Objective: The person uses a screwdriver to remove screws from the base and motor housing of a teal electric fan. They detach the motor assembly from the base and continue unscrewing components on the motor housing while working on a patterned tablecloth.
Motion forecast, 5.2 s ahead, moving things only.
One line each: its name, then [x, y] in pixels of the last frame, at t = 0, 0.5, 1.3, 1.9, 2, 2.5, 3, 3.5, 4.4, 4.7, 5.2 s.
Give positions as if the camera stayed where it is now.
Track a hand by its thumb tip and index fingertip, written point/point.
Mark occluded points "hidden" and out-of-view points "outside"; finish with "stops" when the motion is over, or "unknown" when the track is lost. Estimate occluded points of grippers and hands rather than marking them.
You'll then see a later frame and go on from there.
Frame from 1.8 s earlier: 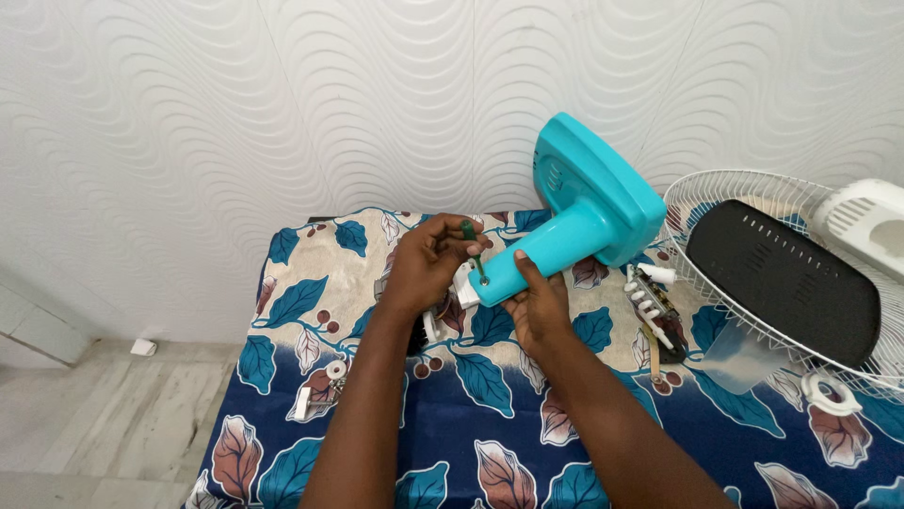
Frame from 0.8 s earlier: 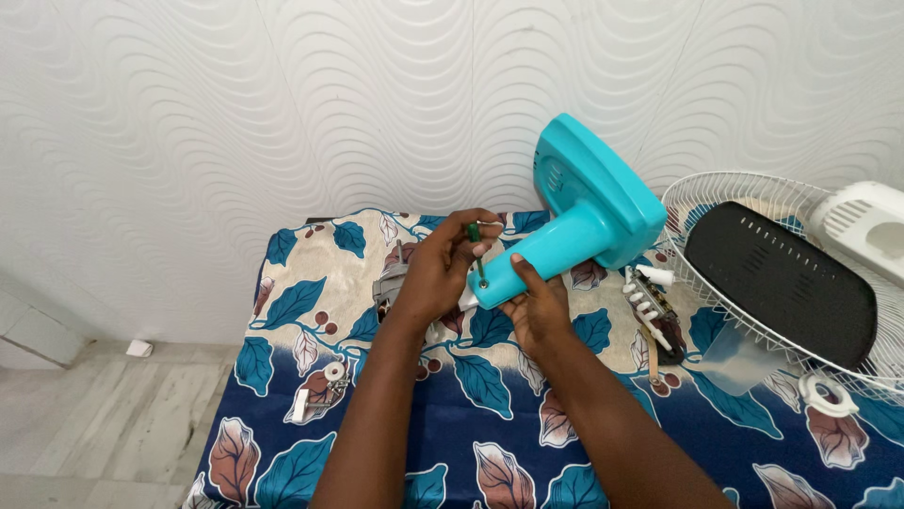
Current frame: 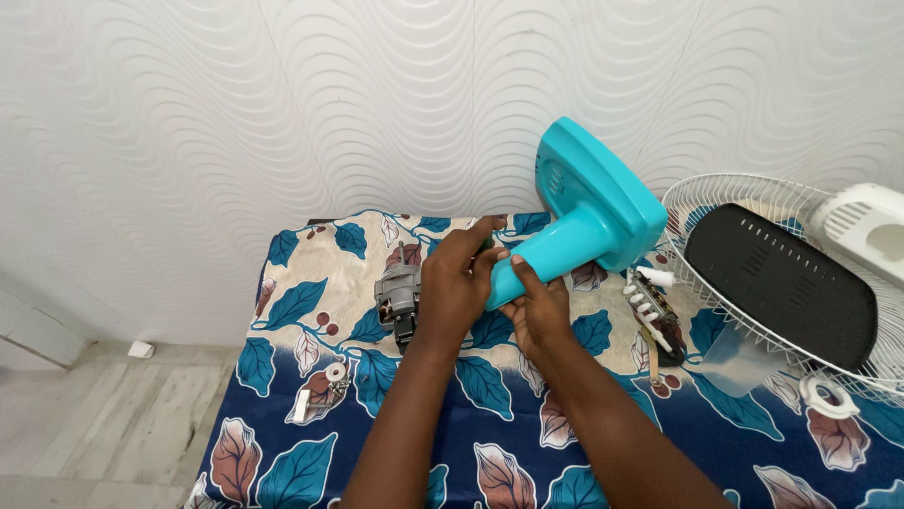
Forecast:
left hand: [497, 250]/[499, 217] [482, 247]/[491, 224] [494, 256]/[493, 235] [498, 267]/[484, 254] [498, 262]/[487, 248] [498, 264]/[487, 248] [500, 260]/[495, 245] [506, 271]/[495, 255] [502, 257]/[494, 254] [495, 250]/[491, 249] [492, 248]/[487, 251]

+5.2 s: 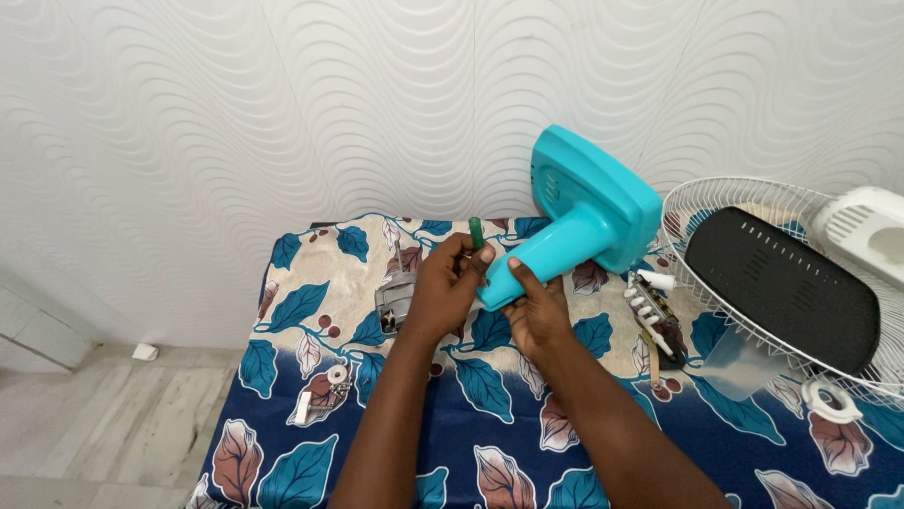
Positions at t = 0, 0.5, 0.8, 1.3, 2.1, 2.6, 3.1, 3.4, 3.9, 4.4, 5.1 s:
green-handled screwdriver: [477, 242] [475, 241] [477, 244] [479, 249] [472, 240] [476, 242] [480, 242] [481, 245] [477, 240] [480, 247] [455, 251]
left hand: [491, 251]/[486, 253] [491, 251]/[483, 249] [493, 255]/[482, 250] [501, 263]/[485, 241] [480, 244]/[487, 233] [487, 249]/[487, 243] [481, 247]/[488, 240] [495, 255]/[475, 250] [487, 247]/[489, 260] [496, 259]/[474, 250] [473, 238]/[475, 235]
right hand: [513, 264]/[532, 249] [512, 267]/[529, 249] [511, 267]/[526, 252] [511, 267]/[526, 253] [512, 267]/[527, 252] [512, 267]/[526, 252] [511, 267]/[526, 252] [511, 266]/[525, 253] [511, 268]/[527, 252] [511, 267]/[526, 252] [544, 258]/[543, 261]

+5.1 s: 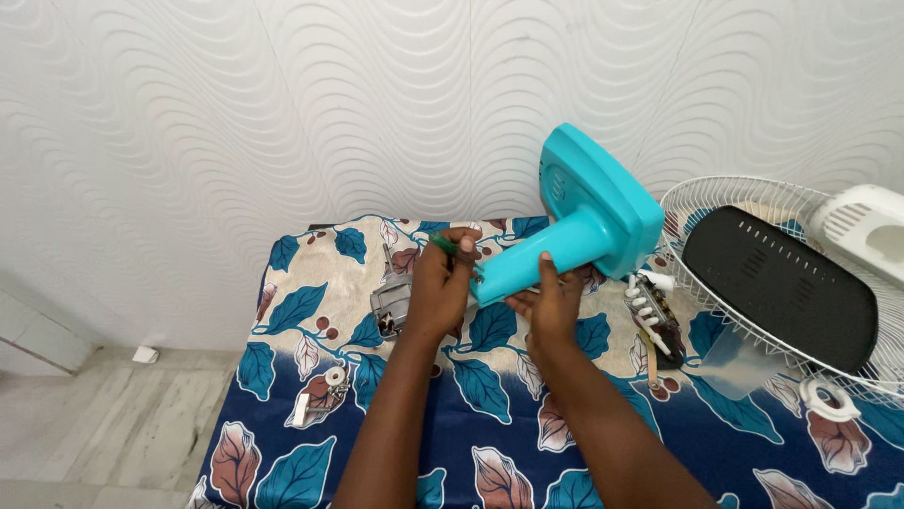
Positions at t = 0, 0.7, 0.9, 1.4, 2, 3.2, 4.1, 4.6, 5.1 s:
green-handled screwdriver: [455, 252] [494, 275] [516, 260] [525, 262] [527, 262] [505, 280] [495, 275] stops
left hand: [473, 239]/[475, 235] [496, 281]/[504, 246] [499, 287]/[504, 246] [491, 306]/[492, 307] [456, 279]/[483, 279] [458, 278]/[471, 269] [458, 277]/[471, 269] [456, 272]/[472, 270] [457, 276]/[483, 272]
right hand: [544, 258]/[543, 261] [485, 283]/[495, 253] [501, 269]/[507, 262] [513, 265]/[524, 256] [516, 265]/[524, 258] [484, 281]/[499, 273] [496, 278]/[504, 252] [485, 284]/[496, 260] [493, 277]/[503, 256]

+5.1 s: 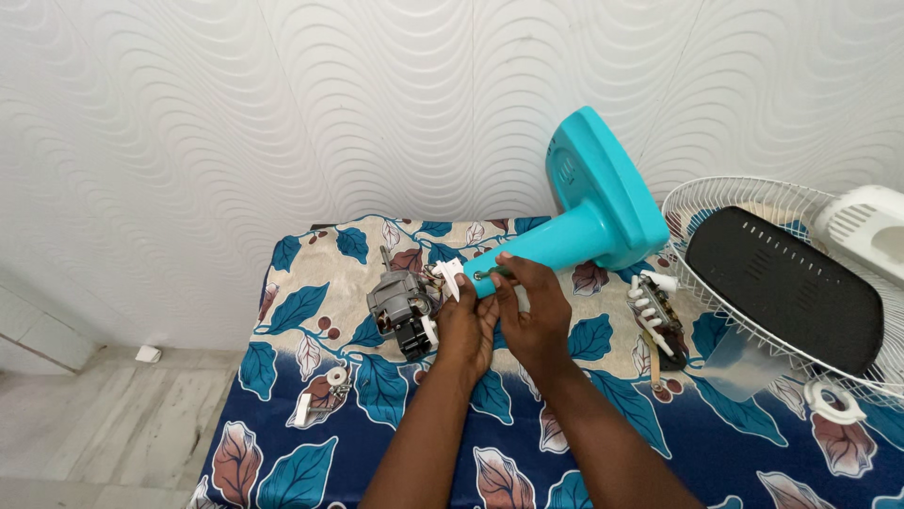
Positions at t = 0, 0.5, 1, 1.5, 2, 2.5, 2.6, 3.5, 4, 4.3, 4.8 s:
green-handled screwdriver: [499, 271] [500, 268] [498, 272] [492, 274] [485, 277] [484, 276] [485, 279] [482, 286] [491, 314] [495, 318] [516, 359]
right hand: [494, 277]/[504, 256] [499, 274]/[508, 251] [493, 280]/[504, 250] [493, 277]/[503, 252] [487, 285]/[489, 262] [495, 284]/[492, 264] [488, 284]/[490, 266] [476, 293]/[478, 278] [488, 317]/[501, 309] [488, 325]/[490, 310] [484, 335]/[482, 323]

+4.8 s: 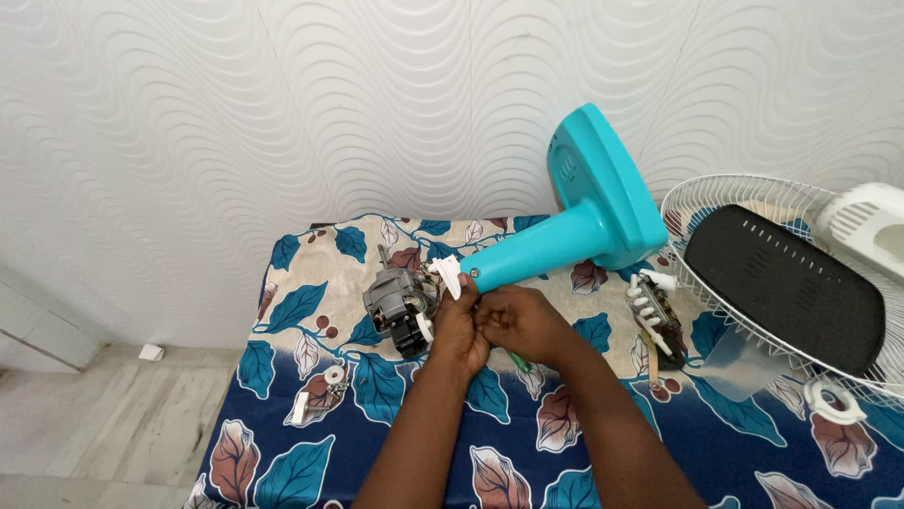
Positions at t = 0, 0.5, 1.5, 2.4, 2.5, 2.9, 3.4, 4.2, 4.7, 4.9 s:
green-handled screwdriver: [516, 358] [483, 328] [513, 272] [497, 291] [497, 290] [494, 279] [484, 272] [490, 265] [485, 267] [484, 270]
right hand: [483, 333]/[481, 321] [491, 321]/[486, 300] [497, 277]/[501, 264] [477, 281]/[483, 275] [478, 282]/[488, 272] [484, 281]/[495, 266] [488, 281]/[486, 252] [489, 274]/[500, 252] [489, 276]/[491, 251] [487, 275]/[488, 255]

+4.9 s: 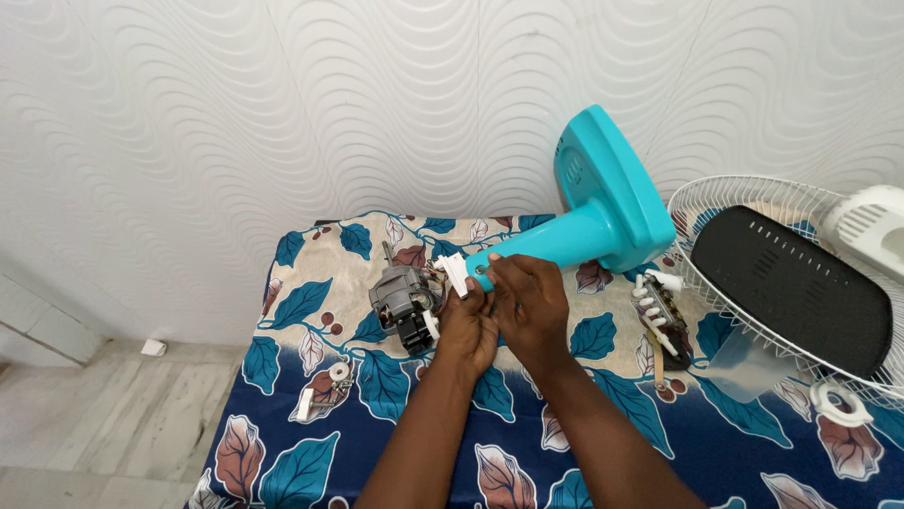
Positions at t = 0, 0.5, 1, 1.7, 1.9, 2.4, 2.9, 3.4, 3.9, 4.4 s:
green-handled screwdriver: [490, 270] [490, 268] [490, 270] [491, 267] [497, 264] [545, 256] [539, 257] [528, 263] [522, 266] [507, 291]
left hand: [471, 279]/[477, 269] [471, 280]/[479, 269] [472, 279]/[479, 270] [472, 276]/[482, 266] [470, 274]/[481, 267] [467, 271]/[483, 270] [465, 270]/[494, 274] [467, 271]/[497, 273] [465, 268]/[499, 269] [469, 272]/[486, 269]
right hand: [493, 276]/[494, 255] [494, 277]/[495, 251] [495, 272]/[496, 259] [499, 272]/[500, 254] [495, 273]/[504, 252] [531, 263]/[547, 236] [527, 262]/[536, 239] [513, 266]/[521, 243] [511, 268]/[518, 245] [483, 282]/[491, 257]

